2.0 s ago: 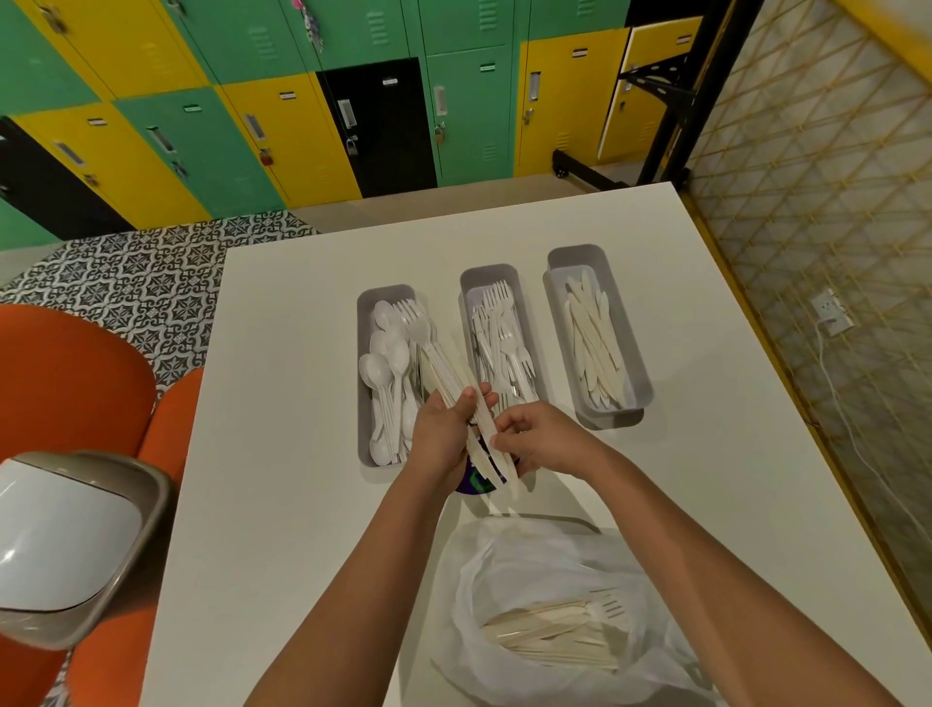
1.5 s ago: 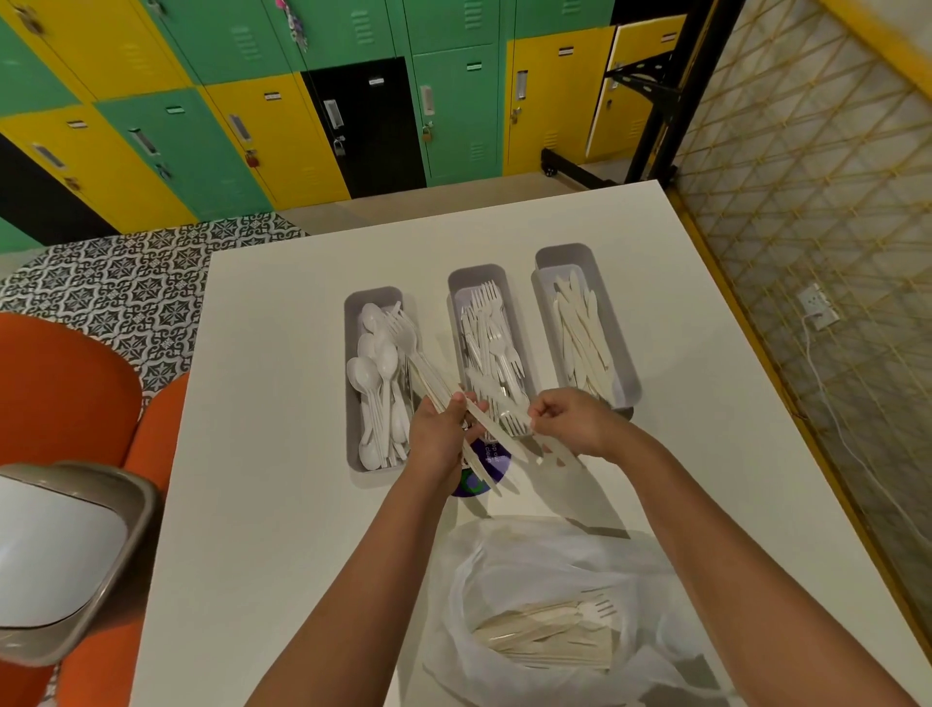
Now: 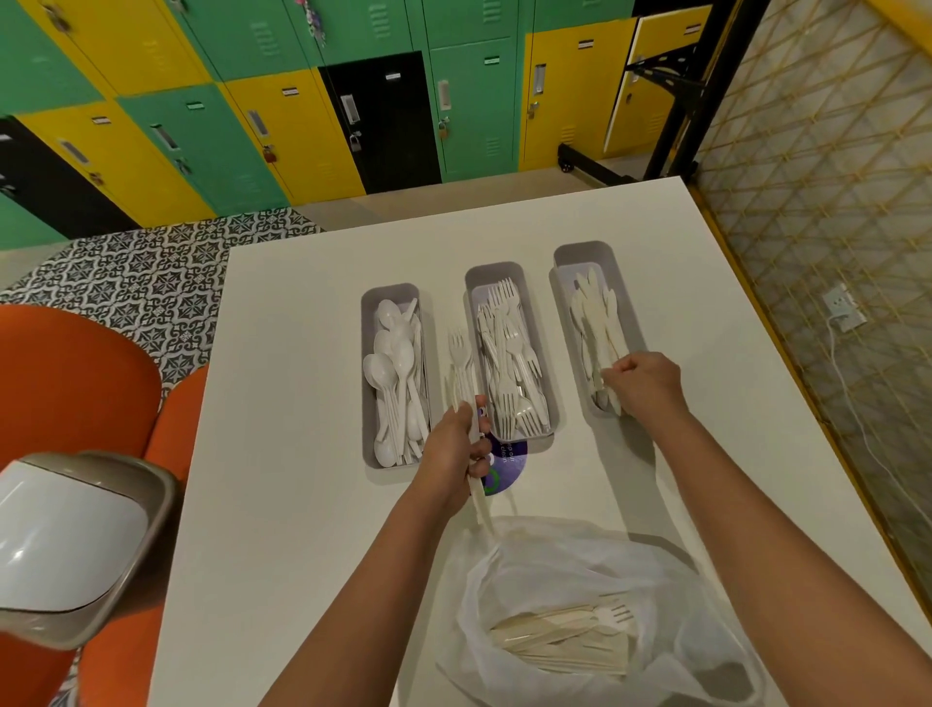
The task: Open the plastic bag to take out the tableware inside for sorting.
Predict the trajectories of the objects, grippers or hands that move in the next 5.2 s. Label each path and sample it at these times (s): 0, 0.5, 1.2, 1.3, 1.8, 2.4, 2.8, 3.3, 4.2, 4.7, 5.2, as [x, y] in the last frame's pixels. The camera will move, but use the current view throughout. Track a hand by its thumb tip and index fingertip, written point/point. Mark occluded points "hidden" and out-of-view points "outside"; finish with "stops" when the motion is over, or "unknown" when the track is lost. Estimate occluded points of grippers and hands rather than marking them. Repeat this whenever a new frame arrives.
bunch of plastic cutlery: [466, 415] [479, 410] [483, 419] [474, 419] [466, 415] [460, 431] [452, 429] [460, 416] [519, 376] [599, 347] hidden
cream plastic knife: [606, 357] [599, 331] hidden hidden hidden hidden hidden hidden hidden hidden hidden
white plastic fork: hidden hidden [503, 412] [514, 393] [516, 355] hidden hidden hidden hidden hidden hidden
left hand: [466, 411]/[491, 405] [486, 410]/[507, 407] [488, 414]/[513, 411] [482, 413]/[503, 413] [476, 411]/[494, 422] [470, 422]/[489, 422] [461, 419]/[471, 418] [457, 392]/[472, 383] [547, 399]/[554, 401] [604, 359]/[598, 368] [571, 425]/[583, 416]
right hand: [610, 374]/[612, 379] [565, 371]/[576, 359] [504, 400]/[496, 409] [511, 394]/[508, 408] [518, 372]/[524, 379] [518, 387]/[516, 400] [527, 373]/[529, 390] [474, 416]/[475, 424] [629, 370]/[624, 381] [622, 349]/[633, 364] [637, 404]/[631, 396]

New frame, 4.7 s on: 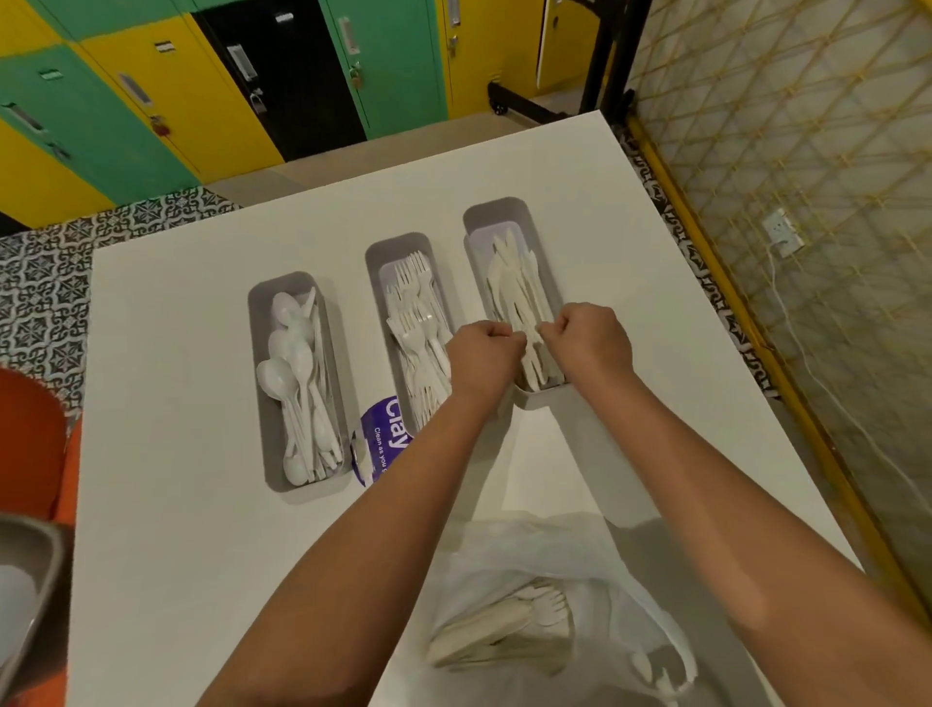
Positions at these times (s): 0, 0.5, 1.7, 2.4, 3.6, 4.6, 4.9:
white plastic bag: [542, 612] [542, 612] [488, 556] [504, 561] [509, 588] [508, 626] [508, 626]
bunch of plastic forks and knives: hidden hidden [534, 630] [533, 619] [521, 648] [453, 604] [426, 545]
left hand: [522, 337]/[518, 346] [485, 421]/[498, 409] [534, 674]/[520, 579] [524, 681]/[506, 584] [509, 669]/[514, 629] [437, 543]/[448, 547] [430, 523]/[440, 488]
right hand: [543, 321]/[556, 336] [559, 384]/[554, 375] [530, 660]/[540, 552] [544, 670]/[541, 551] [562, 685]/[547, 567] [491, 602]/[486, 610] [461, 607]/[453, 582]

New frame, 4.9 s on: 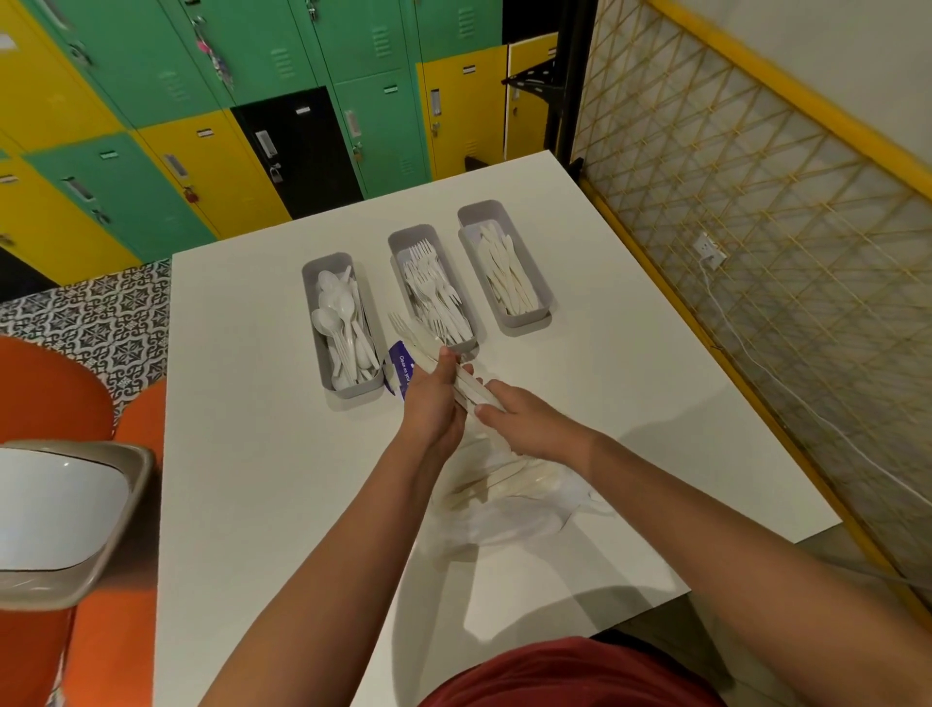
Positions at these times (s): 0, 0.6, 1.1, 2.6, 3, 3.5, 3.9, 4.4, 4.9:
bunch of plastic forks and knives: [449, 370] [443, 368] [437, 353] [428, 328] [424, 336] [414, 341] [410, 337] [416, 331] [426, 340]
white plastic fork: hidden hidden hidden [437, 322] [423, 308] [443, 290] hidden hidden hidden
left hand: [451, 350]/[455, 342] [448, 354]/[459, 342] [441, 341]/[456, 336] [435, 320]/[446, 313] [428, 324]/[439, 316] [422, 331]/[431, 324] [413, 323]/[422, 314] [419, 317]/[427, 305] [431, 325]/[438, 318]
right hand: [474, 400]/[467, 399] [468, 369]/[469, 378] [469, 349]/[467, 361] [447, 339]/[450, 349] [452, 326]/[449, 333] [452, 297]/[456, 309] [430, 326]/[429, 341] [433, 345]/[437, 342] [455, 337]/[445, 338]

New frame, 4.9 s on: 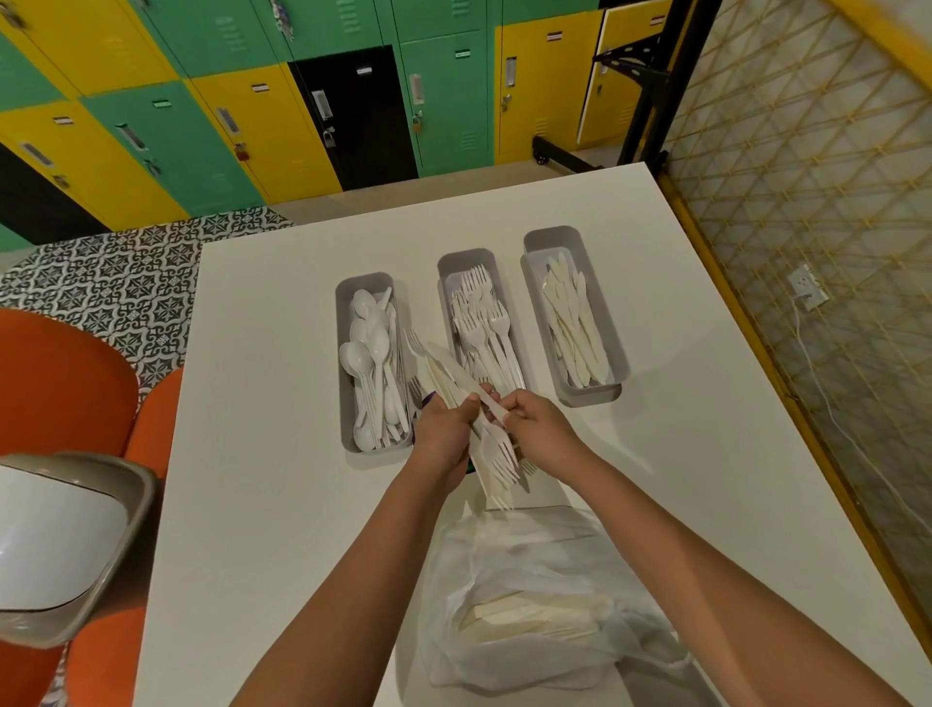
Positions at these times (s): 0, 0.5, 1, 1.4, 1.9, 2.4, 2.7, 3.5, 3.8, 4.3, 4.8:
bunch of plastic forks and knives: [469, 415] [467, 409] [465, 409] [447, 416] [451, 430] [449, 408] [446, 404] [430, 413] [442, 421] [443, 419] [453, 430]
cream plastic knife: [472, 383] [579, 326] hidden hidden hidden hidden hidden hidden hidden hidden hidden
white plastic fork: hidden hidden [494, 420] [503, 382] [499, 361] hidden hidden hidden hidden hidden hidden
white plastic fork: hidden hidden hidden hidden hidden [472, 431] [473, 429] [507, 372] [504, 347] hidden hidden
left hand: [477, 399]/[486, 387] [474, 402]/[474, 384] [473, 395]/[475, 386] [455, 392]/[465, 387] [463, 411]/[471, 396] [450, 389]/[467, 384] [455, 392]/[467, 381] [449, 395]/[455, 385] [451, 399]/[464, 397] [458, 399]/[471, 411] [460, 435]/[473, 414]
right hand: [504, 415]/[492, 420] [587, 351]/[590, 371] [496, 395]/[494, 402] [508, 409]/[513, 413] [508, 375]/[519, 384] [465, 405]/[471, 415] [462, 433]/[470, 420] [525, 380]/[517, 365] [517, 354]/[511, 340] [476, 361]/[478, 365] [484, 362]/[492, 378]

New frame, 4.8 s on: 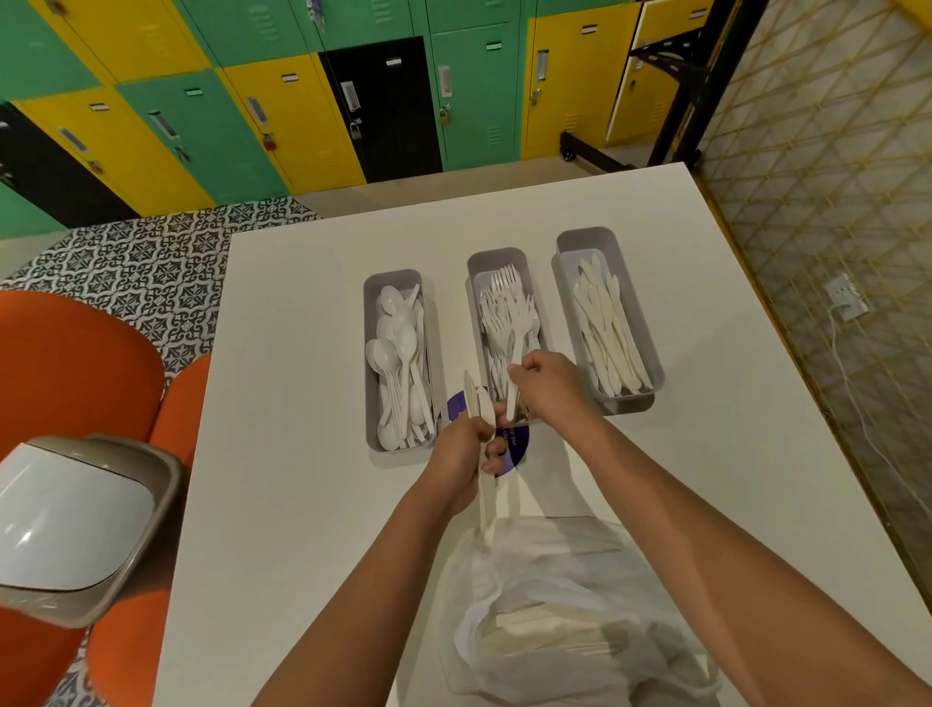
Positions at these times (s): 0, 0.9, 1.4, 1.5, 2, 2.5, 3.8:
bunch of plastic forks and knives: [481, 434] [466, 416] [465, 395] [470, 394] [490, 384] [509, 369] [596, 342]
cream plastic knife: hidden hidden [479, 396] [485, 390] [599, 333] hidden hidden
left hand: [488, 439]/[502, 418] [470, 385]/[476, 373] [469, 377]/[475, 356] [482, 391]/[495, 369] [499, 392]/[508, 382] [528, 387]/[532, 397] [592, 361]/[599, 366]
right hand: [514, 366]/[521, 382] [495, 386]/[497, 405] [486, 419]/[483, 427] [491, 412]/[489, 421] [599, 366]/[600, 391] [574, 367]/[576, 377] [639, 354]/[645, 362]

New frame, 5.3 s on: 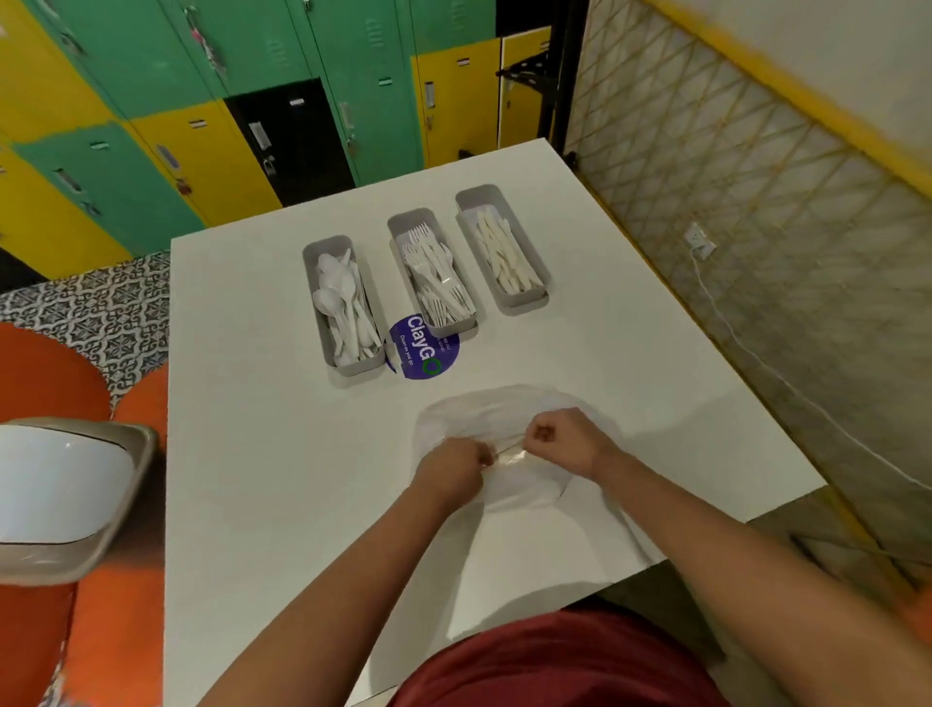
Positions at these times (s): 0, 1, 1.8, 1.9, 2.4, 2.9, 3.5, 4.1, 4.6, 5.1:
bunch of cream plastic forks and knives: [508, 452] [535, 449] [530, 438] [524, 432] [474, 389] [440, 368] [402, 369] [364, 360] [363, 315] [379, 307]
white plastic fork: hidden hidden hidden hidden hidden [470, 372] [440, 383] [453, 334] [447, 267] [435, 254]
left hand: [469, 468]/[492, 459] [509, 465]/[509, 427] [514, 455]/[520, 450] [518, 443]/[528, 439] [465, 362]/[477, 361] [450, 354]/[451, 340] [427, 381]/[440, 366] [384, 376]/[385, 363] [387, 334]/[394, 320] [399, 320]/[405, 310]
right hand: [531, 448]/[532, 452] [564, 489]/[556, 424] [568, 481]/[552, 411] [567, 485]/[551, 415] [533, 403]/[533, 414] [468, 384]/[458, 401] [442, 391]/[453, 399] [459, 352]/[463, 357] [458, 292]/[468, 293] [434, 276]/[463, 275]

